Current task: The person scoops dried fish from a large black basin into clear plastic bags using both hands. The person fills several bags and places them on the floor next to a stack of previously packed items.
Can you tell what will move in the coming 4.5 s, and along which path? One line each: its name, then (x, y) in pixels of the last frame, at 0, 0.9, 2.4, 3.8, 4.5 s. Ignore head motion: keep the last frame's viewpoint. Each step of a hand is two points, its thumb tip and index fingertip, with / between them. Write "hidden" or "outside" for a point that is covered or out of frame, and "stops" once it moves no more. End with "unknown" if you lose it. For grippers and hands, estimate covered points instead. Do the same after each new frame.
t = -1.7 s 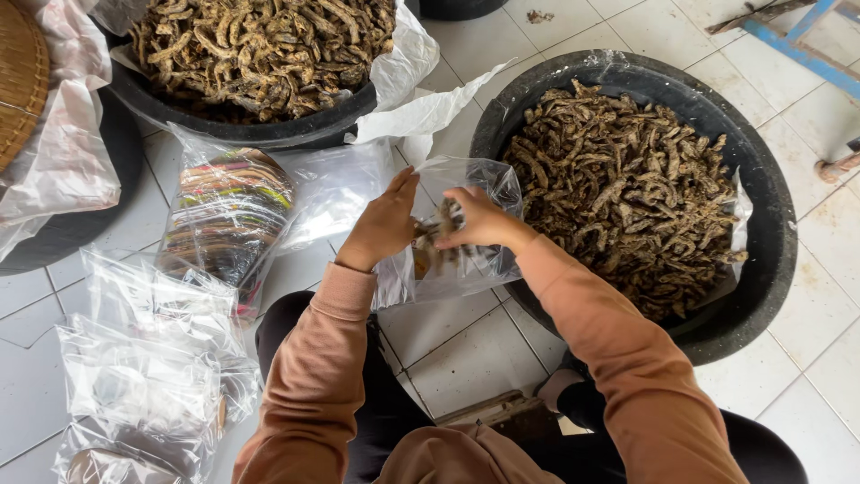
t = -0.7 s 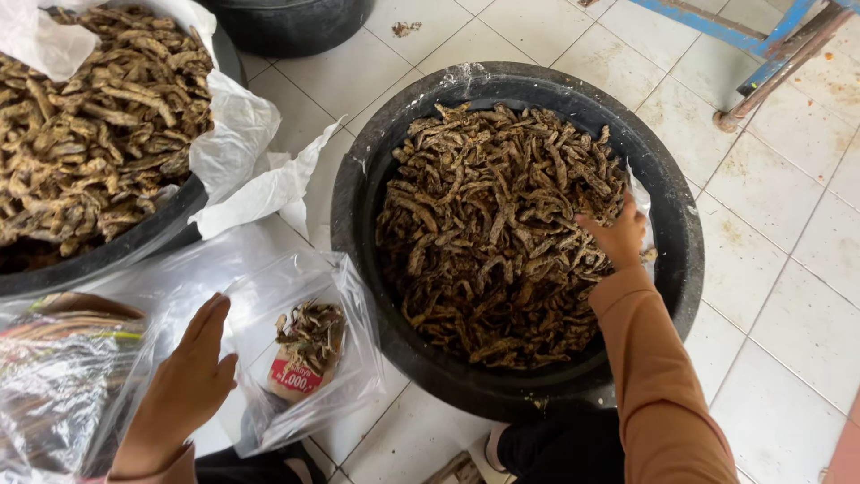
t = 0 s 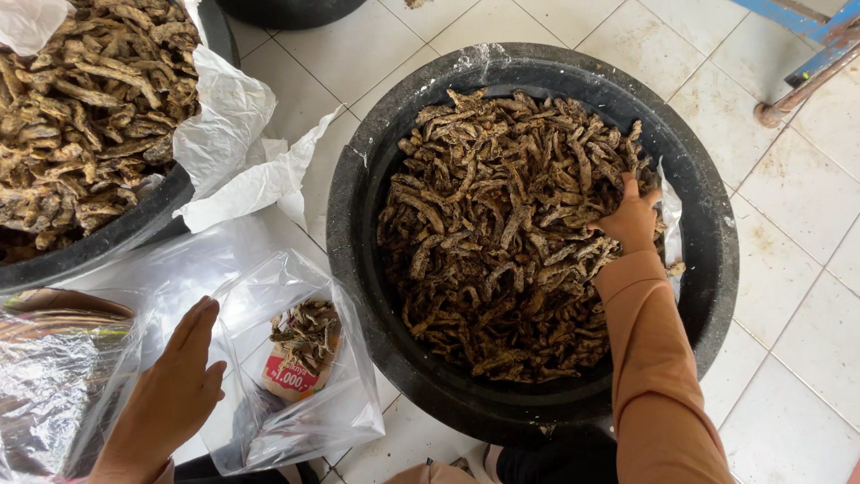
open clear plastic bag with red label: (293, 363) (309, 335) (289, 354) (299, 350) (277, 335)
handful of dried fish: (632, 192) (571, 238) hidden hidden hidden
handful of dried fish: hidden hidden hidden (607, 252) (335, 323)
left hand: (224, 367)/(210, 310) (251, 348)/(236, 286) (217, 372)/(204, 300) (223, 369)/(202, 302) (214, 382)/(193, 299)
right hand: (588, 226)/(630, 173) (539, 253)/(542, 237) (558, 265)/(630, 244) (580, 265)/(617, 239) (350, 314)/(333, 284)

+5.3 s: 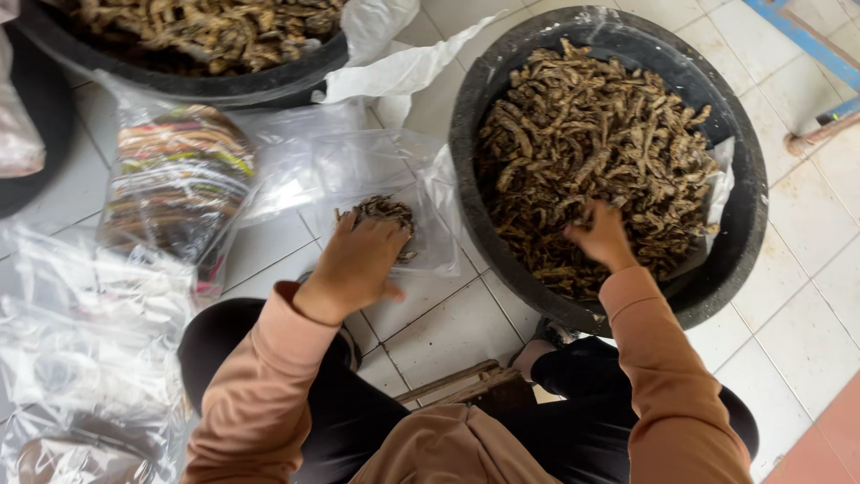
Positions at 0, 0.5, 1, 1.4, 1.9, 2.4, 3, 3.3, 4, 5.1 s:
handful of dried fish: hidden hidden hidden (547, 236) (429, 169) hidden hidden hidden hidden hidden
left hand: (398, 296)/(401, 233) (384, 287)/(394, 288) (266, 161)/(232, 112) (276, 183)/(296, 162) (365, 261)/(360, 251) (363, 278)/(365, 258) (416, 183)/(416, 163) (433, 180)/(432, 159) (425, 181)/(421, 161) (423, 185)/(421, 167)
right hand: (564, 228)/(586, 207) (550, 274)/(515, 256) (548, 271)/(538, 239) (547, 248)/(548, 224) (432, 188)/(424, 158) (496, 162)/(490, 136) (495, 205)/(532, 166) (484, 189)/(529, 146) (504, 185)/(544, 155) (521, 168)/(509, 136)

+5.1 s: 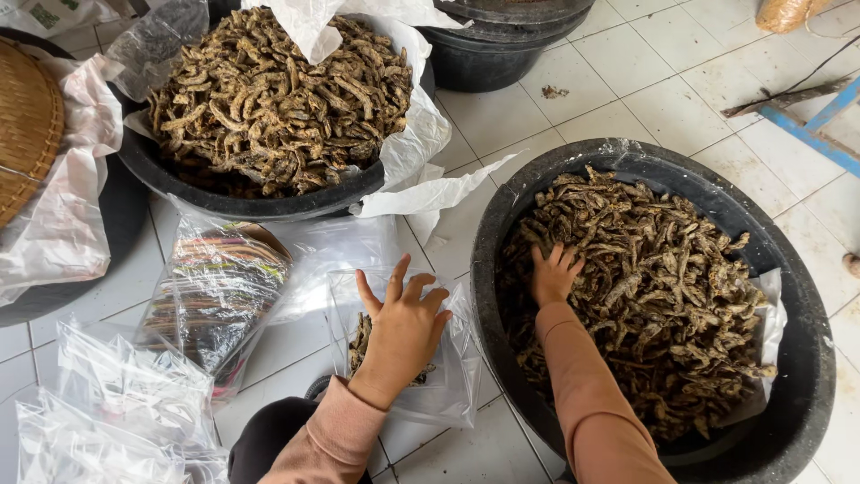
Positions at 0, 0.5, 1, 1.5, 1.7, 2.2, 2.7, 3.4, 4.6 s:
open clear plastic bag with red label: (430, 360) (430, 360) (430, 360) (430, 360) (430, 360) (430, 360) (430, 360) (396, 358) (422, 323)
handful of dried fish: hidden hidden hidden hidden (533, 237) (563, 257) (661, 276) (467, 255) hidden
left hand: (447, 315)/(446, 297) (443, 315)/(441, 299) (436, 317)/(435, 300) (433, 313)/(433, 294) (431, 311)/(430, 293) (399, 298)/(396, 280) (397, 373)/(397, 345) (371, 369)/(377, 381) (440, 383)/(435, 366)
right hand: (549, 278)/(536, 246) (540, 265)/(515, 240) (536, 264)/(513, 239) (531, 262)/(512, 244) (532, 263)/(515, 244) (548, 277)/(579, 241) (640, 274)/(683, 256) (471, 298)/(462, 239) (577, 355)/(543, 312)

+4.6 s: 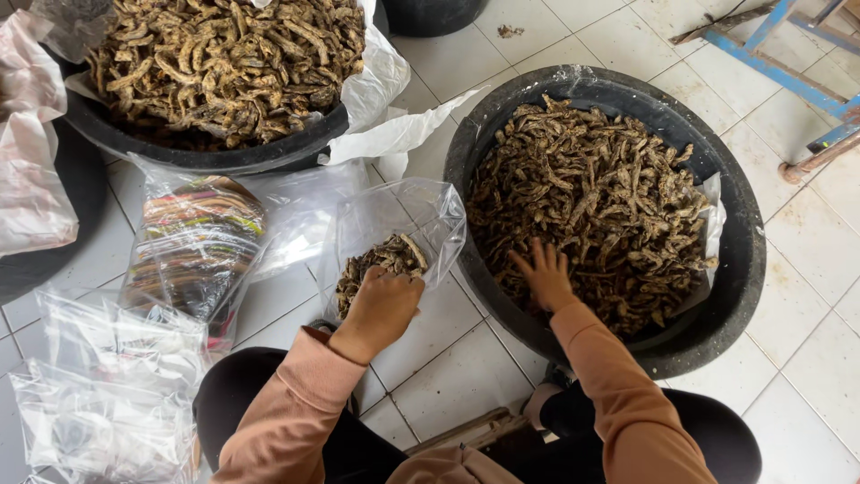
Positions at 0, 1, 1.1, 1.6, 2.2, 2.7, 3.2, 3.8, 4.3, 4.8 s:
handful of dried fish: hidden hidden hidden (507, 249) (570, 238) (608, 203) (372, 251) hidden hidden hidden
left hand: (418, 313)/(411, 298) (412, 281)/(413, 259) (410, 281)/(411, 258) (381, 271)/(383, 247) (359, 254)/(359, 231) (342, 256)/(342, 231) (327, 269)/(330, 231) (351, 265)/(334, 219) (361, 239)/(365, 244) (385, 227)/(382, 200)
right hand: (547, 286)/(513, 249) (497, 270)/(477, 254) (497, 269)/(477, 251) (497, 270)/(482, 253) (556, 250)/(580, 220) (607, 204)/(612, 195) (366, 270)/(375, 219) (553, 170)/(561, 157) (533, 241)/(561, 192) (566, 222)/(559, 179)

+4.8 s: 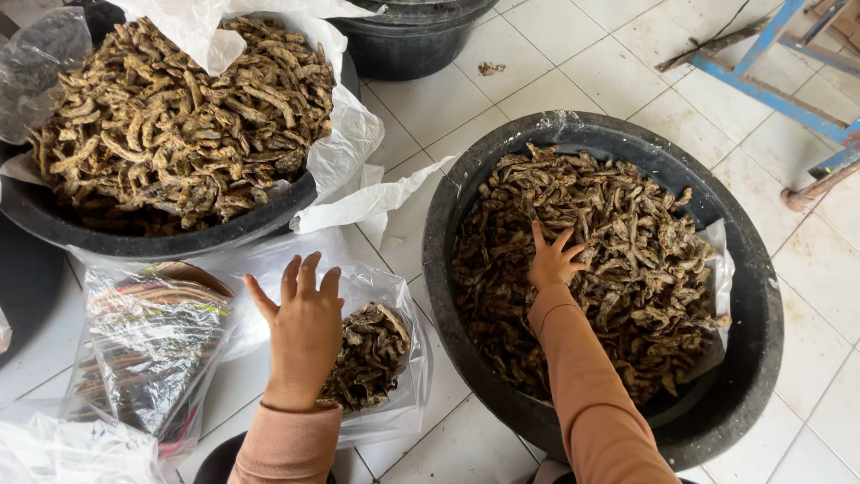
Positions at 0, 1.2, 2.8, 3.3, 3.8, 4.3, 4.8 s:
handful of dried fish: hidden (548, 241) (625, 237) (378, 299) hidden hidden hidden
left hand: (338, 299)/(333, 269) (348, 298)/(343, 268) (240, 293)/(176, 253) unknown
right hand: (546, 263)/(537, 218) (544, 263)/(533, 234) (590, 254)/(604, 216) (351, 316)/(362, 288) (432, 253)/(433, 223) (527, 312)/(549, 282) (522, 333)/(537, 291)

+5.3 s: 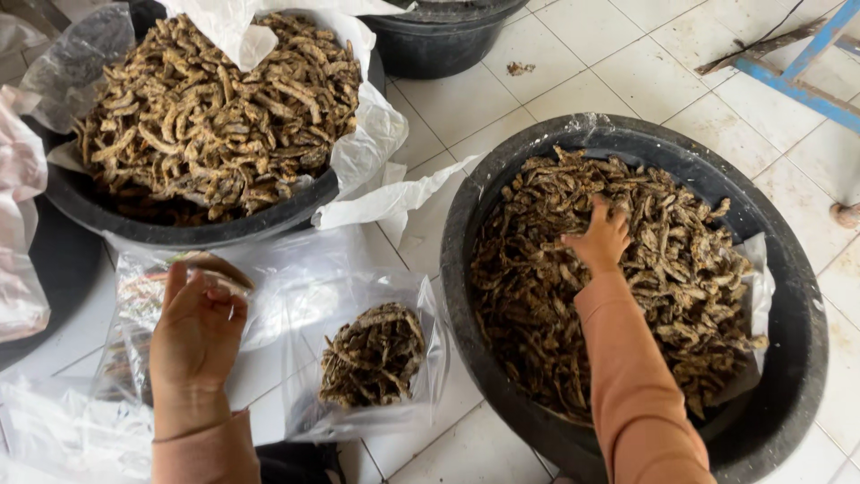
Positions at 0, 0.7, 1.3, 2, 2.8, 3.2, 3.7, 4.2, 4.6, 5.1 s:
handful of dried fish: hidden hidden (551, 194) (624, 223) (362, 324) hidden hidden hidden hidden hidden
handful of dried fish: hidden hidden hidden hidden hidden hidden hidden (704, 337) (720, 303) (709, 309)
left hand: (201, 277)/(183, 250) (229, 271)/(205, 255) (232, 272)/(211, 252) (247, 288)/(242, 251) (220, 298)/(223, 279) (208, 287)/(214, 269) (237, 267)/(243, 251) (247, 254)/(251, 242) (250, 264)/(252, 248) (259, 260)/(263, 243)
right hand: (560, 238)/(599, 194) (534, 223)/(534, 173) (543, 237)/(529, 193) (595, 236)/(625, 208) (333, 323)/(363, 303) (507, 255)/(509, 238) (626, 351)/(686, 352) (671, 318)/(733, 336) (683, 299)/(731, 325) (670, 316)/(726, 317)

